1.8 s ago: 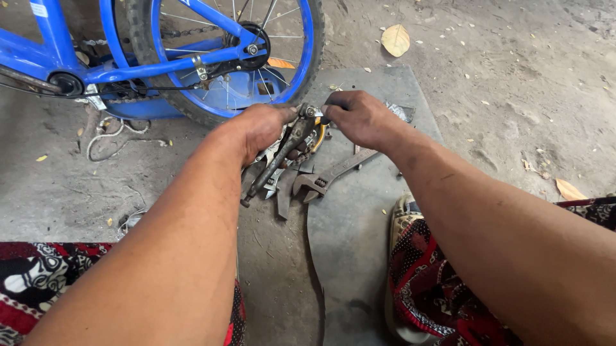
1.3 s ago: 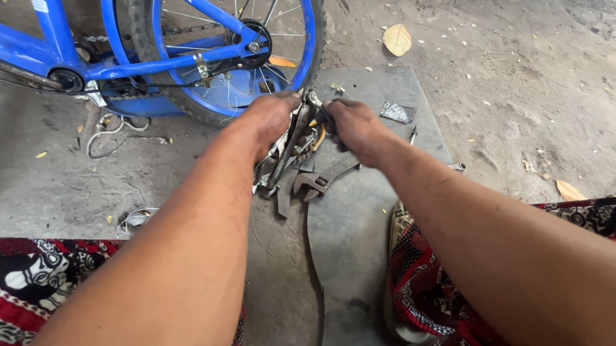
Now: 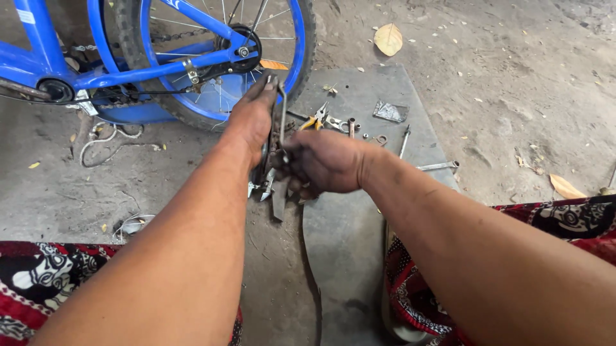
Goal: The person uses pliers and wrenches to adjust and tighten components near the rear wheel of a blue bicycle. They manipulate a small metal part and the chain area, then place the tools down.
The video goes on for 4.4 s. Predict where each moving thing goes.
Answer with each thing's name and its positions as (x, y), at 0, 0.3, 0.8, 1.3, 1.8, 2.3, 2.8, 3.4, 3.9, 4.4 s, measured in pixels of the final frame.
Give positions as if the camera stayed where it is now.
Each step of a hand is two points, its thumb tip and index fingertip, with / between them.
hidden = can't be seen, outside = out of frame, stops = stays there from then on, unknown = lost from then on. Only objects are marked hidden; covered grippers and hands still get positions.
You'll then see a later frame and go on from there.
metal locking pliers: (268, 139) (269, 95) (263, 142) (269, 160) (256, 179) (272, 164) (280, 167) (287, 165) (287, 171) (279, 147)
offset ring wrench: (283, 125) (305, 87) (280, 127) (339, 126) (301, 123) (297, 142) (330, 142) (328, 118) (330, 112) (294, 123)
small bolt with nut: (275, 82) (274, 83) (271, 86) (307, 128) (296, 122) (286, 117) (293, 118) (308, 123) (310, 121) (280, 95)
left hand: (274, 84)/(275, 71) (273, 98)/(268, 80) (258, 87)/(265, 83) (296, 124)/(297, 149) (271, 115)/(269, 113) (277, 115)/(278, 128) (286, 118)/(296, 140) (300, 123)/(304, 118) (299, 124)/(298, 133) (267, 98)/(279, 97)
right hand: (284, 143)/(281, 164) (299, 71)/(305, 98) (274, 152)/(286, 172) (349, 131)/(351, 124) (301, 116)/(316, 134) (284, 162)/(286, 167) (318, 152)/(314, 156) (314, 119)/(310, 131) (312, 123)/(316, 135) (298, 120)/(289, 139)

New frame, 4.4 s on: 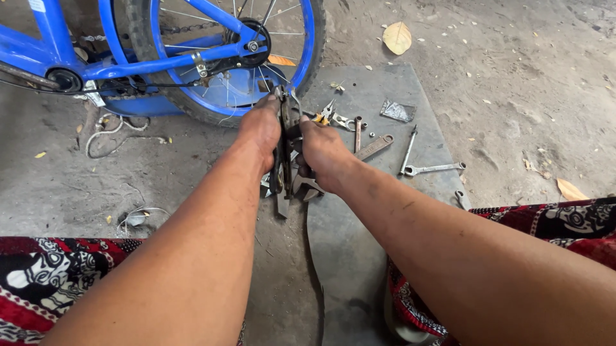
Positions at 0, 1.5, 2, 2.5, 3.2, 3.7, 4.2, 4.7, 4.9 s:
metal locking pliers: (284, 144) (274, 147) (266, 167) (264, 164) (293, 171) stops
offset ring wrench: (299, 120) (295, 131) (327, 139) (295, 141) (339, 112) (339, 105) (328, 99) (325, 105) (329, 106)
small bolt with nut: (286, 91) (282, 95) (299, 150) (307, 137) (316, 119) (311, 120) (307, 122) (313, 119) (315, 119)
left hand: (273, 94)/(285, 94) (276, 96)/(285, 91) (287, 130)/(287, 151) (258, 107)/(259, 121) (307, 126)/(305, 123) (303, 122)/(314, 141) (296, 123)/(309, 139) (305, 121)/(314, 143) (306, 121)/(311, 133)
right hand: (303, 117)/(295, 136) (292, 119)/(289, 135) (324, 151)/(328, 135) (307, 148)/(315, 148) (319, 117)/(320, 129) (312, 117)/(316, 129) (310, 124)/(320, 123) (319, 116)/(321, 134) (319, 118)/(328, 129)

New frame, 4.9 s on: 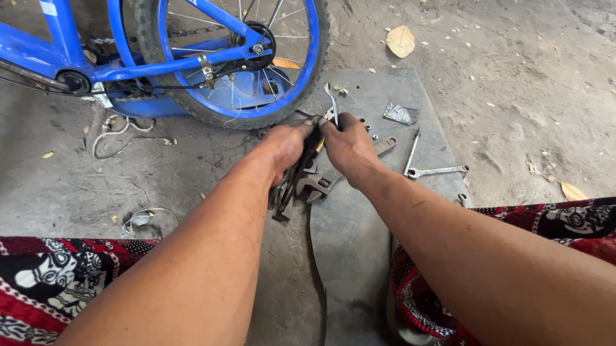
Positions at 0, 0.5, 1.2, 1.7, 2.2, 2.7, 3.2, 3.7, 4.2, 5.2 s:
offset ring wrench: (334, 108) (342, 108) (349, 105) (343, 103) (345, 105) (341, 102) (349, 103) stops
left hand: (312, 122)/(316, 134) (318, 123)/(318, 127) (324, 118)/(329, 118) (322, 118)/(328, 118) (321, 116)/(327, 119) (325, 116)/(331, 119) (326, 118)/(329, 118) (322, 117)/(328, 119) (324, 118)/(330, 120) (326, 118)/(333, 116)
right hand: (324, 119)/(333, 130) (332, 114)/(336, 124) (340, 114)/(330, 132) (337, 112)/(330, 135) (334, 110)/(339, 122) (336, 108)/(334, 118) (340, 114)/(334, 129) stops

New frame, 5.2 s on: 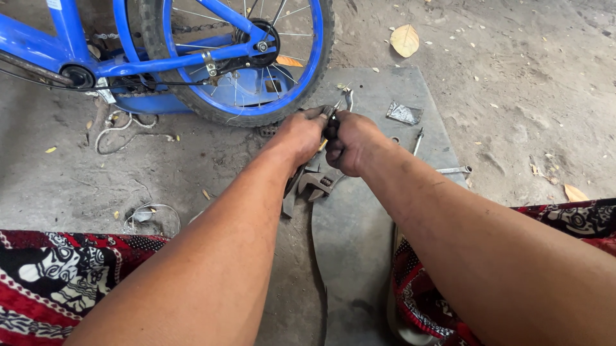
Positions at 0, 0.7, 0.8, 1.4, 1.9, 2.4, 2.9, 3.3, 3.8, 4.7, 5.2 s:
metal locking pliers: (296, 177) (298, 173) (298, 171) (300, 168) (299, 169) (298, 173) (299, 173) (297, 173) (297, 176) (297, 144) (285, 149)
offset ring wrench: (349, 104) (348, 103) (350, 100) (358, 103) (349, 102) (349, 99) (346, 102) (353, 95) (350, 96) (315, 108) (324, 113)
small bolt with nut: (329, 113) (325, 113) (322, 115) (327, 116) (324, 120) (324, 118) (323, 120) (322, 115) (325, 111) (301, 90) (307, 99)
left hand: (325, 116)/(331, 115) (317, 117)/(321, 118) (316, 116)/(321, 116) (316, 116)/(317, 115) (314, 121)/(315, 118) (312, 121)/(311, 119) (314, 119)/(315, 116) (317, 119)/(324, 118) (319, 114)/(320, 108) (289, 101)/(291, 97) (297, 104)/(311, 114)
right hand: (339, 112)/(332, 123) (330, 110)/(329, 125) (324, 114)/(326, 119) (333, 109)/(333, 125) (326, 120)/(328, 121) (324, 121)/(327, 117) (323, 124)/(326, 123) (323, 113)/(330, 111) (327, 108)/(328, 119) (319, 114)/(311, 128) (336, 114)/(329, 129)

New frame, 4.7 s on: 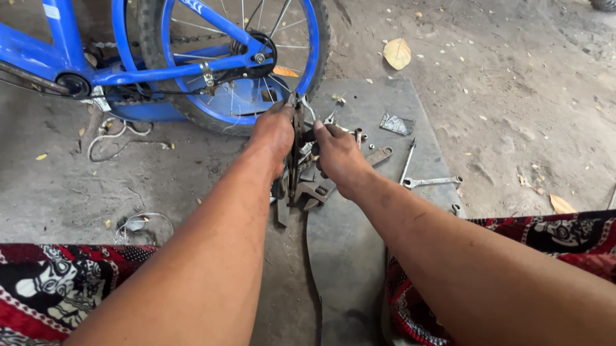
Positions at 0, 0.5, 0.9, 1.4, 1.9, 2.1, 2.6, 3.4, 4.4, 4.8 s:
metal locking pliers: (295, 152) (283, 157) (293, 159) (288, 181) (290, 173) (297, 173) (307, 170) (301, 179) (301, 184) (300, 184)
offset ring wrench: (313, 117) (322, 122) (310, 124) (309, 131) (339, 112) (335, 110) (341, 109) (347, 107) stops
small bolt with nut: (299, 99) (305, 108) (303, 105) (299, 112) (313, 120) (318, 123) (331, 120) (325, 120) stops
left hand: (287, 109)/(290, 105) (295, 113)/(309, 122) (298, 114)/(297, 100) (298, 120)/(292, 108) (297, 118)/(301, 133) (306, 127)/(311, 140) (324, 127)/(325, 118) (318, 124)/(321, 118) (322, 123)/(328, 119) (318, 124)/(322, 121)
right hand: (317, 123)/(308, 137) (333, 123)/(327, 137) (317, 128)/(307, 149) (310, 142)/(297, 153) (324, 122)/(329, 127) (320, 120)/(331, 120) (340, 113)/(332, 130) (336, 114)/(329, 127) (333, 118)/(328, 128) (333, 121)/(330, 128)

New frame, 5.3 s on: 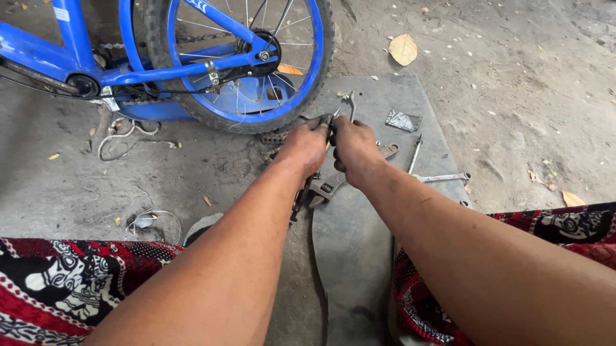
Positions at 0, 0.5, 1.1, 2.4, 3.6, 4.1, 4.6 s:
metal locking pliers: (304, 185) (303, 183) (301, 178) (288, 160) (284, 168) (266, 180) (295, 172)
offset ring wrench: (352, 109) (347, 107) (350, 104) (308, 136) (327, 137) (330, 123) (346, 120)
small bolt with nut: (331, 120) (329, 119) (323, 123) (297, 104) (307, 122) (316, 124) (324, 125)
left hand: (325, 125)/(329, 122) (324, 122)/(329, 119) (315, 120)/(317, 119) (293, 115)/(295, 100) (298, 128)/(310, 138) (285, 124)/(273, 133) (321, 125)/(323, 116)
right hand: (339, 117)/(332, 129) (334, 114)/(329, 126) (328, 121)/(328, 117) (308, 121)/(301, 136) (324, 147)/(330, 153) (344, 130)/(344, 119) (333, 120)/(329, 136)

